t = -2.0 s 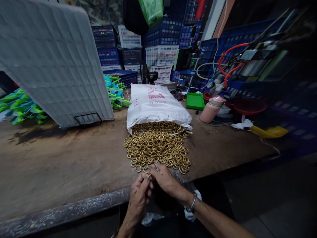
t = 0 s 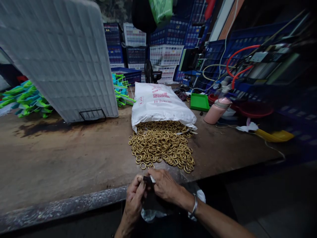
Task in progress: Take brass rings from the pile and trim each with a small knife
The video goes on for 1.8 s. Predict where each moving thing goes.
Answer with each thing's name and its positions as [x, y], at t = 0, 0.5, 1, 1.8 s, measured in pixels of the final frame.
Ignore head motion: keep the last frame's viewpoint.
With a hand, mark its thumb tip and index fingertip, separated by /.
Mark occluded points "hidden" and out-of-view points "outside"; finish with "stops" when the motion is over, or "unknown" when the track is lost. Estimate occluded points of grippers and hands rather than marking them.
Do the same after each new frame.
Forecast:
small knife with white-wrapped handle: [150, 180] [151, 169] [141, 166] [148, 172]
left hand: [144, 180]/[147, 186] [138, 182]/[139, 191] [131, 179]/[133, 175] [141, 174]/[143, 178]
right hand: [155, 182]/[147, 180] [158, 172]/[152, 170] [146, 168]/[143, 163] [146, 174]/[144, 175]

